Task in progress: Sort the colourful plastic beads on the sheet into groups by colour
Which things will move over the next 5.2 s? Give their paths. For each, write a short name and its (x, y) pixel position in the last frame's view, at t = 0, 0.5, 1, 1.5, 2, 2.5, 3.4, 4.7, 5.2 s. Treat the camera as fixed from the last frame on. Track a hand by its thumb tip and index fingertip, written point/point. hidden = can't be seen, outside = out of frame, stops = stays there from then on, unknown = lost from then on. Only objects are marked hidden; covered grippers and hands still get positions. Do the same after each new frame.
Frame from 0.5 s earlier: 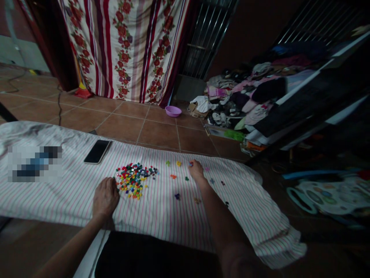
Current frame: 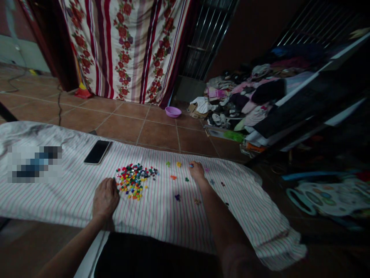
left hand: (115, 186)/(115, 180) (115, 186)/(115, 180) (115, 185)/(115, 181) (114, 186)/(116, 182) (114, 186)/(116, 183) (115, 187)/(116, 181) (113, 188)/(111, 188) stops
right hand: (192, 168)/(190, 165) (194, 169)/(191, 164) (178, 171)/(173, 168) (155, 182)/(153, 178) (155, 183)/(153, 180) (155, 183)/(153, 181) (154, 183)/(152, 181) (159, 195)/(156, 192) (159, 197)/(157, 194)

